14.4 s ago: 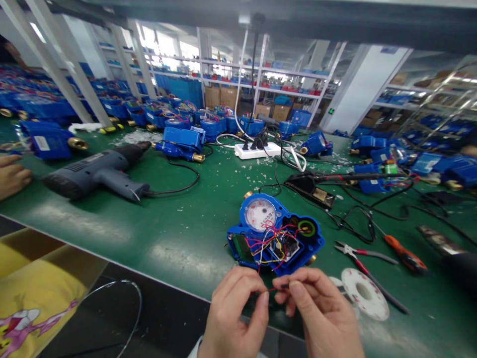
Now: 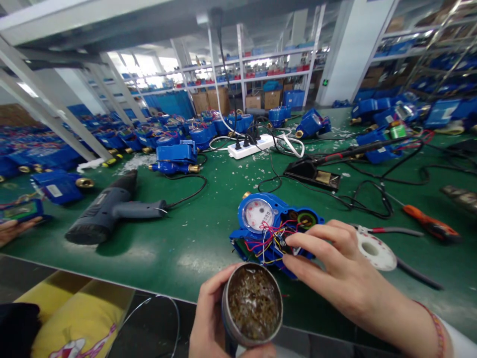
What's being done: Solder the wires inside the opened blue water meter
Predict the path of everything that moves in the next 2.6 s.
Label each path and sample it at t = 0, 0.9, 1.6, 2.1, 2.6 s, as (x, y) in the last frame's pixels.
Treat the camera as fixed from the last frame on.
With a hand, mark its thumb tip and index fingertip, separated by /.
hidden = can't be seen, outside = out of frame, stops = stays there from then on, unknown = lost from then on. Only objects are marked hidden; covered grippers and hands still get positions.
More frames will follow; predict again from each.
round flux tin: (252, 305) (267, 289) (213, 262) (191, 251) (193, 251)
thin red meter lead wires: hidden (266, 250) (270, 264) (273, 291) (274, 293)
left hand: (269, 344)/(231, 272) (269, 310)/(248, 259) unknown
right hand: (303, 265)/(288, 263) (289, 268)/(274, 264) (293, 258)/(279, 261) (339, 274)/(317, 267) (342, 301)/(330, 294)

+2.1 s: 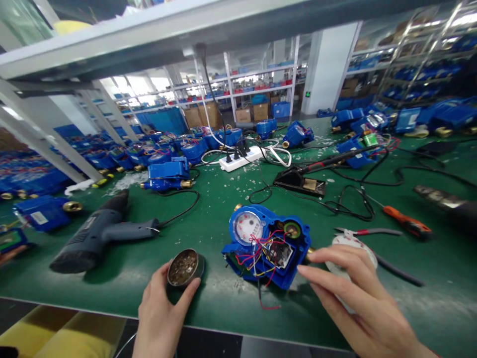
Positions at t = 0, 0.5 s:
left hand: (195, 272)/(169, 263) (256, 304)/(263, 302)
right hand: (324, 281)/(302, 275) (329, 308)/(318, 302)

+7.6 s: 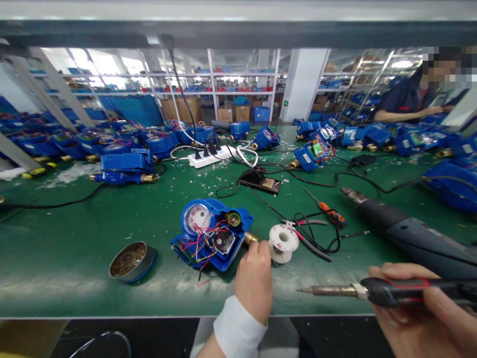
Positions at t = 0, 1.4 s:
left hand: (259, 253)/(269, 253) (189, 293)/(188, 285)

